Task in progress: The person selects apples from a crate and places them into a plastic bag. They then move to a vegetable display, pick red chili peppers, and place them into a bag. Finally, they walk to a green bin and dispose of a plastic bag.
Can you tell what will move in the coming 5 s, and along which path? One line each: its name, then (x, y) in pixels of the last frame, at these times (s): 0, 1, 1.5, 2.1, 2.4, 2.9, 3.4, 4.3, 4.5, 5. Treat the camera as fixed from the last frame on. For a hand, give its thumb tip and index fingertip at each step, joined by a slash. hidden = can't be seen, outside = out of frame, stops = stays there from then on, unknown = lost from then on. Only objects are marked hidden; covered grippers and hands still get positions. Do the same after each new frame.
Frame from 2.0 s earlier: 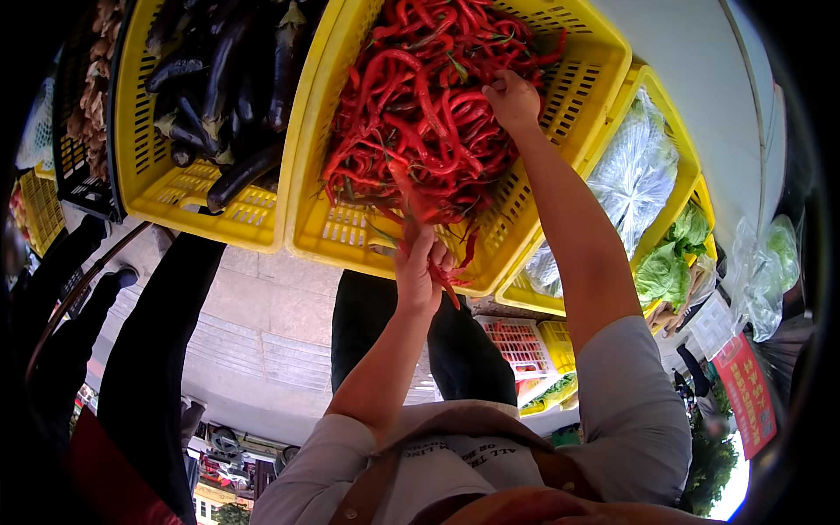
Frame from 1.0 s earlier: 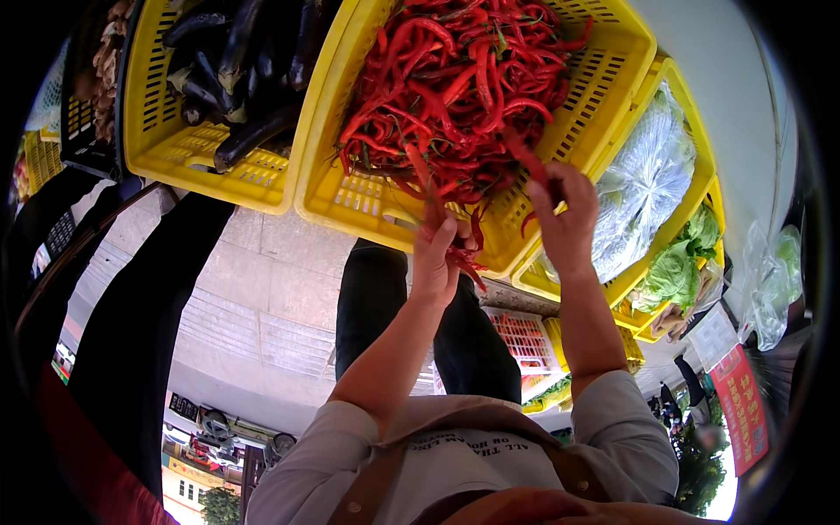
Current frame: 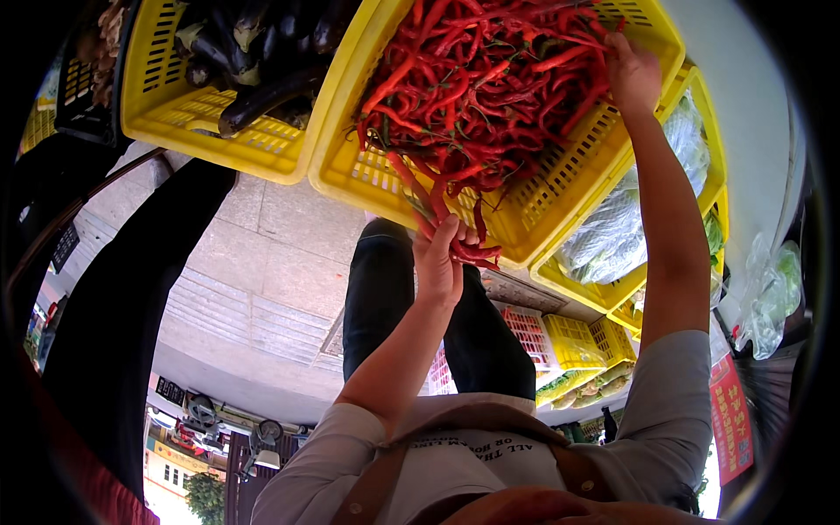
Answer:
bunch of red chili peppers: (446, 226) (461, 229) (468, 230) (451, 228) (452, 225) (447, 215) (451, 214) (446, 219) (438, 223) (435, 224)
left hand: (452, 219)/(450, 216) (466, 223)/(468, 214) (469, 220)/(477, 211) (473, 232)/(452, 205) (464, 225)/(444, 201) (445, 218)/(444, 198) (464, 216)/(454, 204) (458, 223)/(447, 203) (455, 223)/(440, 208) (448, 228)/(432, 213)
right hand: (618, 55)/(608, 39) (488, 127)/(495, 111) (534, 235)/(534, 219) (438, 72)/(434, 61) (434, 74)/(437, 57) (477, 195)/(482, 178) (524, 108)/(531, 93) (477, 160)/(480, 137) (425, 94)/(413, 75) (577, 77)/(579, 62)

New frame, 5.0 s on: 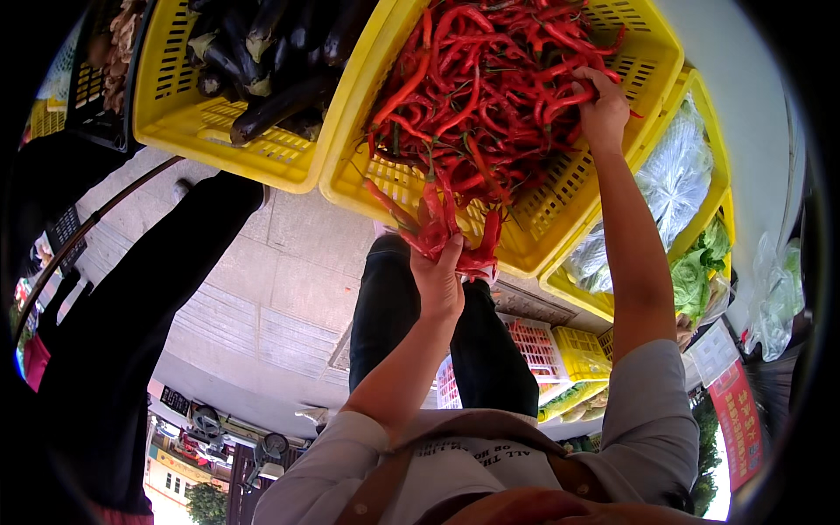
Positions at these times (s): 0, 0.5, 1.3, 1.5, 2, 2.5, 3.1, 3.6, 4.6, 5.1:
bunch of red chili peppers: (445, 232) (449, 235) (465, 237) (458, 231) (461, 232) (475, 239) (458, 230) (455, 230) (456, 226) (456, 221)
left hand: (458, 236)/(442, 222) (461, 239)/(442, 221) (481, 241)/(473, 213) (474, 239)/(462, 213) (473, 237)/(459, 213) (489, 250)/(478, 219) (467, 235)/(455, 211) stops
right hand: (580, 85)/(580, 70) (635, 104)/(645, 95) (506, 256)/(503, 244) (512, 218)/(509, 205) (481, 116)/(485, 97) (537, 169)/(550, 138) (515, 167)/(516, 165) (523, 161)/(523, 160) (532, 124)/(562, 135) (530, 108)/(559, 113)

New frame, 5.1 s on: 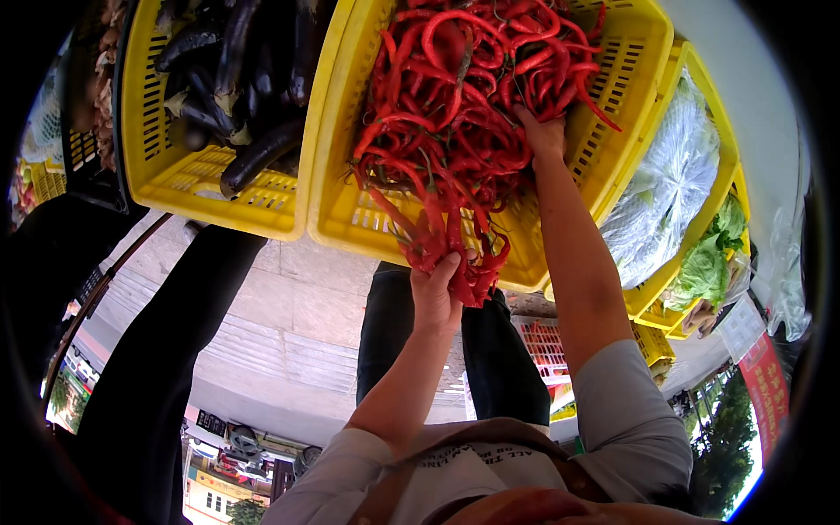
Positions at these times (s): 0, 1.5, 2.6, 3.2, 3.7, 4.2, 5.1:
bunch of red chili peppers: (448, 247) (455, 246) (476, 287) (527, 376) (562, 390) (537, 382) (543, 499)
clear plastic bag: (665, 184) (665, 184) (665, 184) (665, 199) (729, 279) (654, 178) (731, 311)
left hand: (458, 256)/(444, 232) (460, 253)/(448, 234) (458, 275)/(461, 254) (521, 367)/(527, 340) (565, 379)/(565, 360) (537, 374)/(540, 354) (539, 507)/(554, 481)
right hand: (519, 110)/(552, 109) (565, 167)/(579, 138) (592, 316)/(593, 305) (657, 184)/(648, 190) (661, 313)/(659, 321) (649, 181)/(636, 169) (682, 297)/(686, 305)

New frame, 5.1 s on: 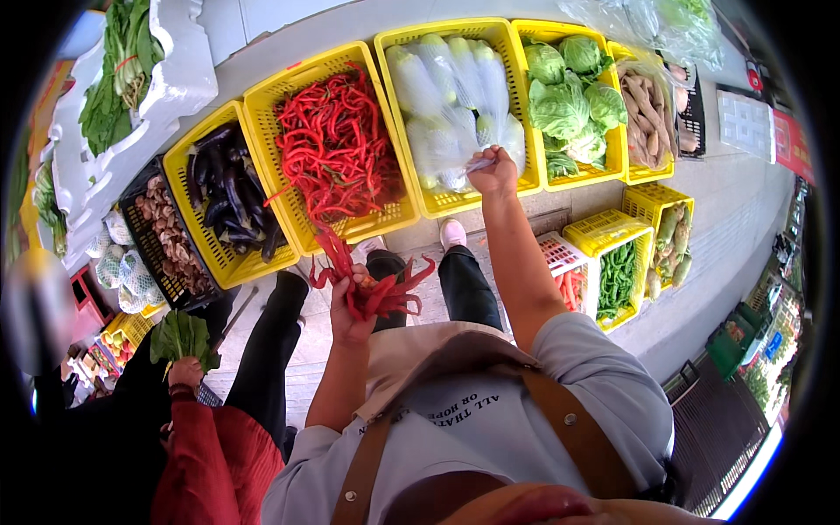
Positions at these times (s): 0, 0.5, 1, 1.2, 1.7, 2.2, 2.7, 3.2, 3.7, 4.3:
bunch of red chili peppers: (366, 286) (358, 282) (365, 285) (353, 277) (377, 259) (375, 267) (414, 247) (403, 243) (398, 252) (386, 263)
clear plastic bag: (459, 131) (453, 131) (486, 221) (479, 198) (499, 224) (492, 197) (447, 126) (451, 118) (456, 146) (448, 154)
left hand: (347, 280)/(353, 269) (341, 278)/(347, 266) (352, 267)/(359, 259) (339, 262)/(346, 252) (360, 247)/(366, 239) (360, 258)/(366, 249) (401, 245)/(408, 237) (391, 241)/(393, 229) (384, 249)/(389, 241) (373, 259)/(378, 250)
right hand: (499, 149)/(496, 151) (486, 133)/(486, 146) (525, 277)/(522, 294) (510, 252)/(508, 267) (566, 376)/(567, 396) (590, 214)/(594, 216) (456, 93)/(459, 62) (455, 41)/(454, 41) (457, 271)/(460, 274) (420, 129)/(421, 127)

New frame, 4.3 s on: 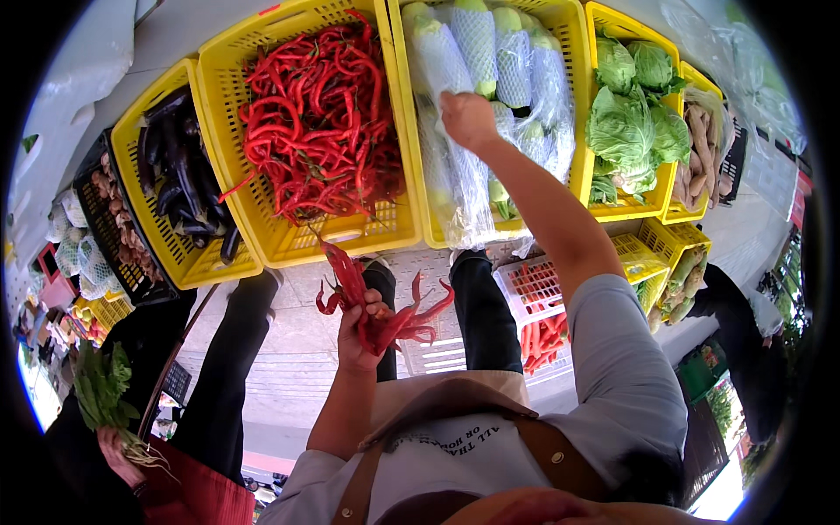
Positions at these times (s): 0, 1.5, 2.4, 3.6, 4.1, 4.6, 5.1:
bunch of red chili peppers: (375, 316) (375, 328) (375, 323) (472, 329) (456, 360) (420, 332) (414, 328)
clear plastic bag: (483, 164) (481, 183) (486, 265) (549, 305) (555, 272) (542, 130) (560, 119)
left hand: (357, 310)/(365, 295) (358, 318)/(366, 298) (358, 316)/(367, 300) (456, 303)/(471, 275) (434, 346)/(446, 324) (398, 328)/(401, 312) (396, 320)/(400, 303)
right hand: (443, 115)/(445, 112) (442, 157)/(451, 154) (466, 375)/(457, 373) (523, 464)/(519, 464) (573, 254)/(577, 253) (531, 104)/(555, 101) (568, 90)/(562, 96)

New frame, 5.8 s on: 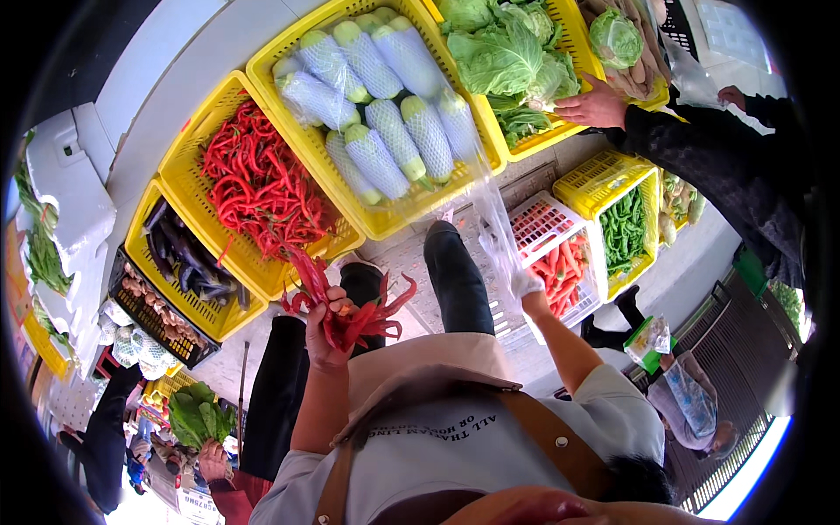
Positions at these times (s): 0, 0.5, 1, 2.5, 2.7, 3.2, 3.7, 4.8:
bunch of red chili peppers: (341, 312) (328, 314) (297, 354) (506, 495) (539, 465) (573, 487) (606, 461) (699, 388)
clear plastic bag: (501, 243) (478, 183) (442, 223) outside outside (580, 494) (610, 458) (695, 392)
left hand: (323, 306)/(328, 290) (309, 308)/(314, 296) (272, 347)/(276, 334) (521, 498)/(530, 489) (553, 465)/(557, 458) (580, 482)/(580, 476) (613, 464)/(609, 463) (692, 396)/(697, 389)
right hand: (517, 278)/(512, 271) (467, 186)/(471, 187) (443, 243)/(444, 240) outside outside (569, 501)/(573, 489) (602, 462)/(603, 454) (694, 388)/(695, 387)

